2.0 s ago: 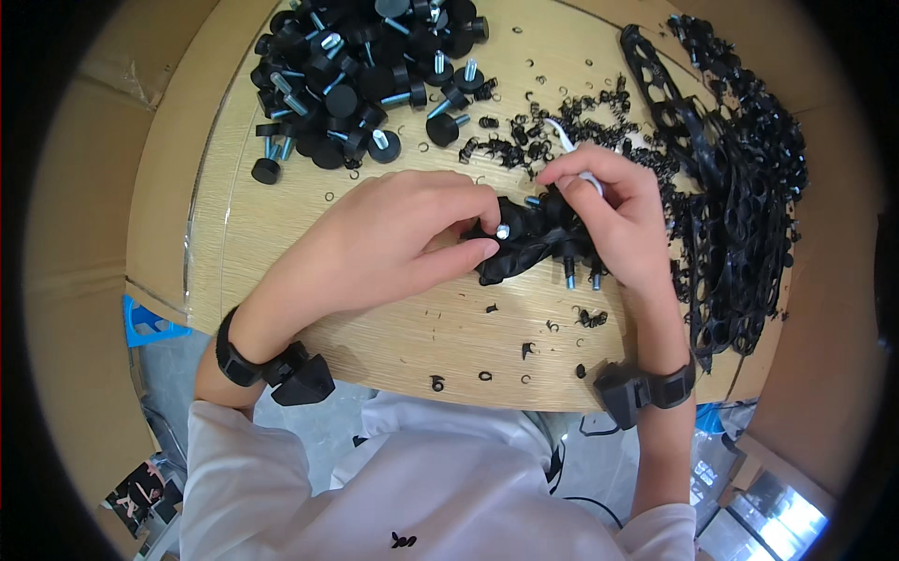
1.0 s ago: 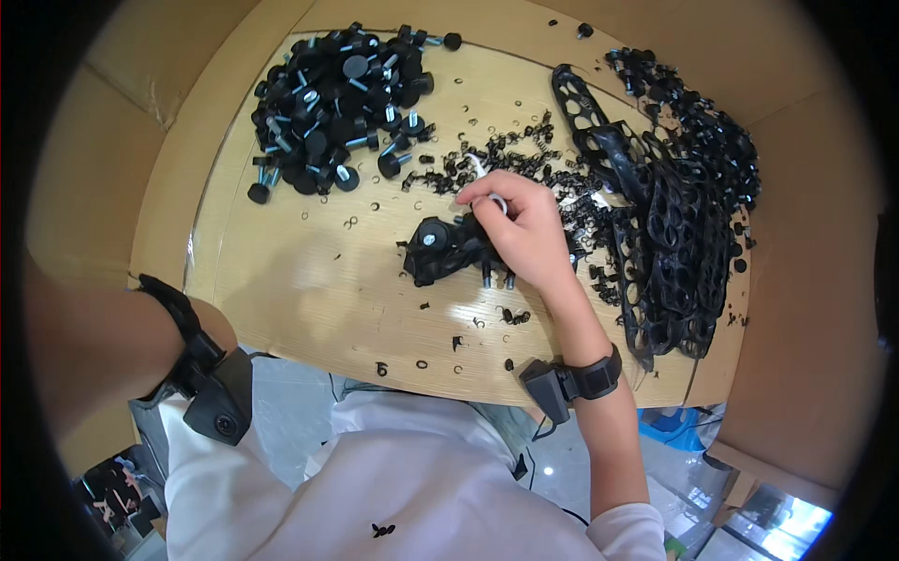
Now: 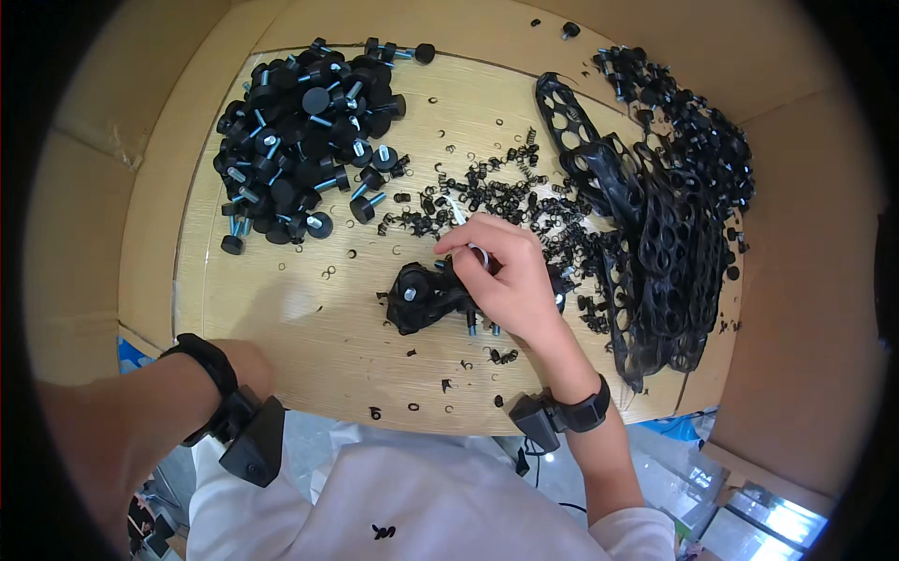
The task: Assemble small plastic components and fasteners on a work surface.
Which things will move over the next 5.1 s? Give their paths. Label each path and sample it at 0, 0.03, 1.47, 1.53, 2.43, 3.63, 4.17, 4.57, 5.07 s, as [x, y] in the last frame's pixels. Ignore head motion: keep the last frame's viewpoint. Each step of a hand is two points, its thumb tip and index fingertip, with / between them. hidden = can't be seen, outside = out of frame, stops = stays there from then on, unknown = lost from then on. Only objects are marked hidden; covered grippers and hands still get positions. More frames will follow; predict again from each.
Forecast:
small white trimming tool: [462, 222] [463, 221] [459, 225] [458, 226] [459, 216] [477, 225] [506, 242] [493, 231] [498, 246]
left hand: [81, 368]/[134, 177] [81, 367]/[135, 177] [59, 408]/[130, 111] unknown
right hand: [462, 252]/[445, 251] [461, 252]/[445, 251] [459, 253]/[444, 251] [459, 252]/[444, 250] [458, 247]/[445, 246] [462, 276]/[469, 249] [472, 267]/[481, 250] [467, 275]/[479, 255] [469, 267]/[481, 253]

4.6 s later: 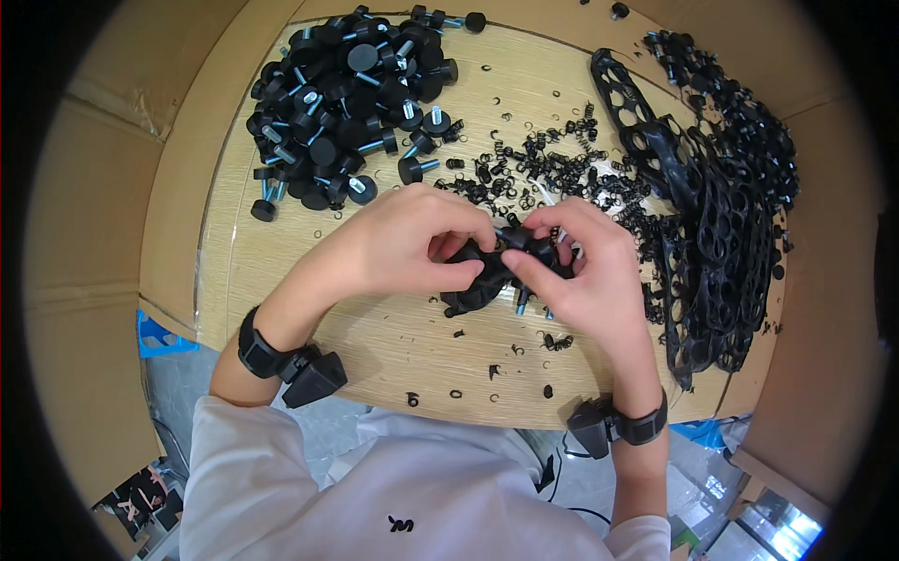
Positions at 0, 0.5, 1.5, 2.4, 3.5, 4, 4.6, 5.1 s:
small white trimming tool: [551, 205] [556, 221] [560, 205] [571, 232] [582, 213] [552, 243] [539, 249] [538, 251]
black rubber molding strip with embedded bolts: [494, 275] [499, 272] [501, 293] stops
black rubber foot with threaded stud: [514, 238] [521, 232] [512, 249] [507, 277] [503, 231] [491, 242] [490, 254] [491, 263]
left hand: [471, 273]/[478, 250] [469, 271]/[478, 250] [489, 261]/[486, 246] [489, 262]/[482, 268] [496, 215]/[506, 213] [496, 206]/[509, 198] [497, 216]/[513, 215] [505, 229]/[515, 227]
right hand: [521, 252]/[534, 231] [524, 242]/[536, 229] [520, 269]/[525, 233] [520, 291]/[529, 266] [548, 257]/[547, 237] [550, 251]/[529, 221] [536, 253]/[521, 236] [532, 256]/[523, 244]

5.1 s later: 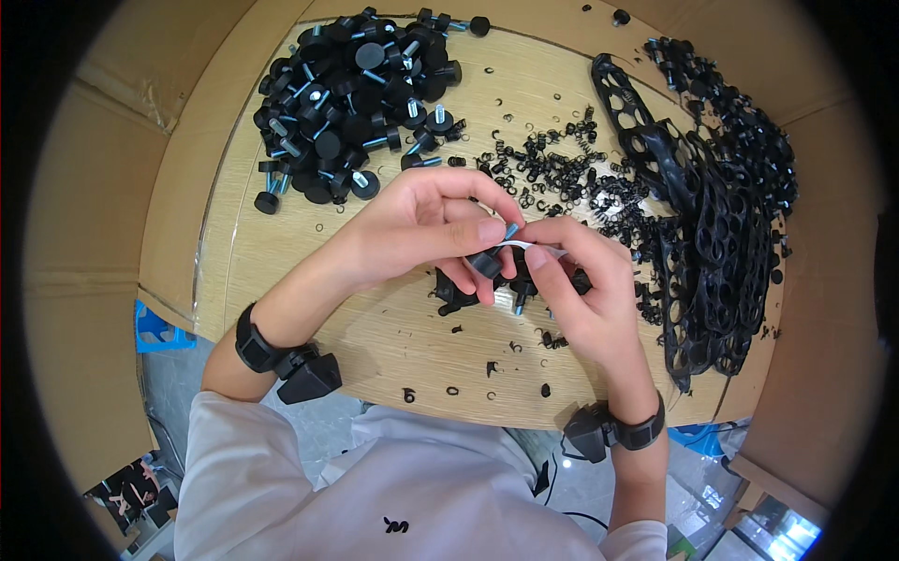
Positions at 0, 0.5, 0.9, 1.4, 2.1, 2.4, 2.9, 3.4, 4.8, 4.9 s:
left hand: [504, 222]/[514, 223] [504, 224]/[514, 224] [503, 238]/[513, 225] [502, 243]/[511, 229] [501, 251]/[510, 238] [507, 255]/[514, 246] unknown
right hand: [530, 252]/[521, 240] [528, 253]/[522, 239] [528, 254]/[521, 241] [528, 257]/[521, 240] [525, 258]/[521, 246] [523, 259]/[521, 246] [521, 261]/[520, 248] stops

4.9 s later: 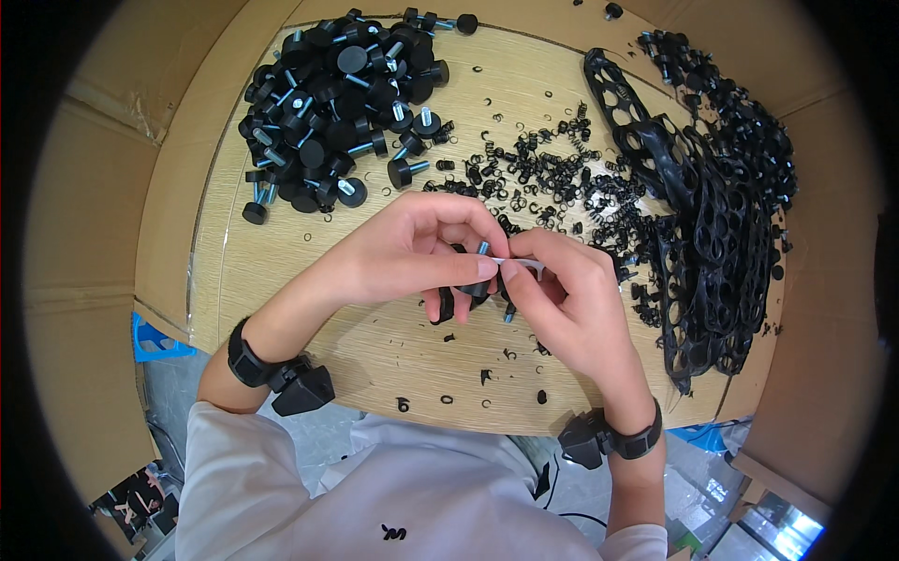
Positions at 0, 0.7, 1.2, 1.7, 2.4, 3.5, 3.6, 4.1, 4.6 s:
small white trimming tool: [518, 261] [520, 259] [527, 255] [520, 265] [546, 264] hidden hidden [568, 256] hidden
black rubber foot with threaded stud: [475, 279] [474, 275] [479, 260] [485, 265] [498, 258] [484, 247] [488, 250] [495, 246] [495, 242]
left hand: [493, 269]/[502, 261] [494, 263]/[500, 241] [490, 246]/[494, 219] [491, 256]/[492, 214] [499, 279]/[490, 248] [491, 266]/[490, 228] [491, 274]/[491, 226] [502, 284]/[502, 226] [496, 258]/[500, 203]
right hand: [508, 271]/[510, 258] [514, 266]/[509, 251] [524, 257]/[517, 242] [525, 267]/[519, 249] [521, 259]/[520, 242] [553, 233]/[551, 224] [534, 246]/[537, 232] [526, 253]/[527, 238] [544, 256]/[528, 219]

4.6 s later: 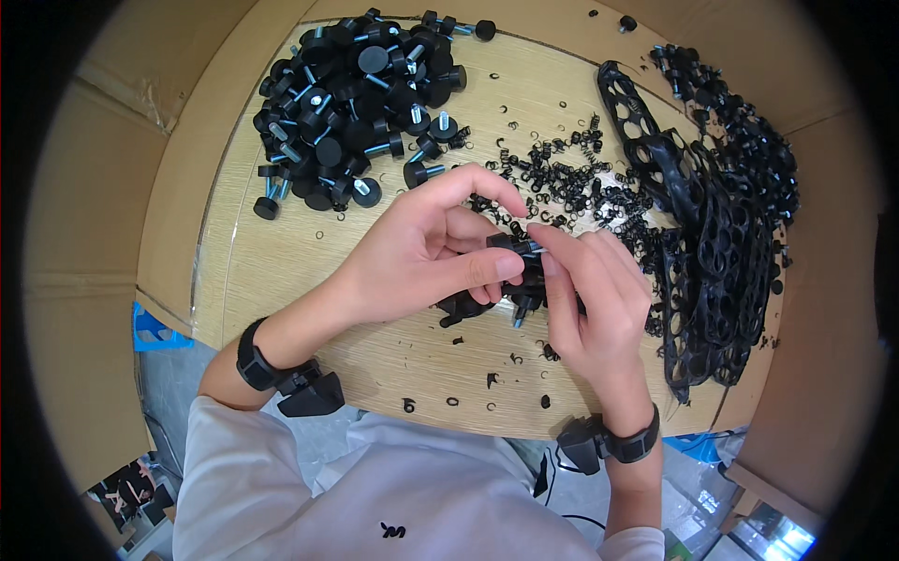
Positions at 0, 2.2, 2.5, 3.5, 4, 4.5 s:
small white trimming tool: hidden hidden hidden hidden [572, 283] [597, 280]
black rubber foot with threaded stud: [510, 248] [505, 249] [505, 249] [505, 273] [505, 277] [504, 265]
left hand: [511, 264]/[516, 211] [511, 253]/[503, 238] [512, 257]/[504, 239] [505, 281]/[507, 263] [509, 302]/[518, 265] [496, 300]/[512, 258]
right hand: [555, 264]/[542, 228] [533, 267]/[540, 255] [533, 268]/[536, 253] [530, 275]/[536, 277] [524, 270]/[523, 279] [548, 248]/[544, 256]

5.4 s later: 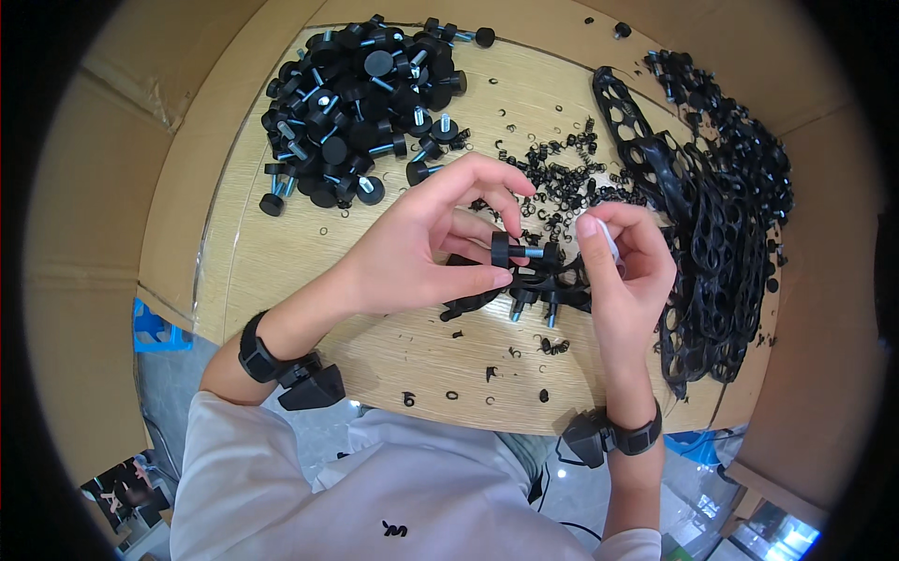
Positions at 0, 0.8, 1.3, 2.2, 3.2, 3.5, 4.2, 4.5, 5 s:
small white trimming tool: [608, 240] [584, 262] [582, 252] hidden [576, 271] hidden hidden hidden hidden
left hand: [503, 282]/[527, 194] [505, 285]/[525, 213] [506, 264]/[517, 212] [508, 265]/[510, 220] [497, 274]/[509, 232] [503, 262]/[507, 221] [497, 261]/[504, 224] stops
right hand: [584, 216]/[588, 217] [542, 254]/[550, 239] [543, 254]/[549, 234] [549, 262]/[538, 238] [541, 263]/[533, 253] [538, 262]/[533, 242] [535, 265]/[533, 244] [533, 265]/[532, 246] [539, 269]/[535, 254]

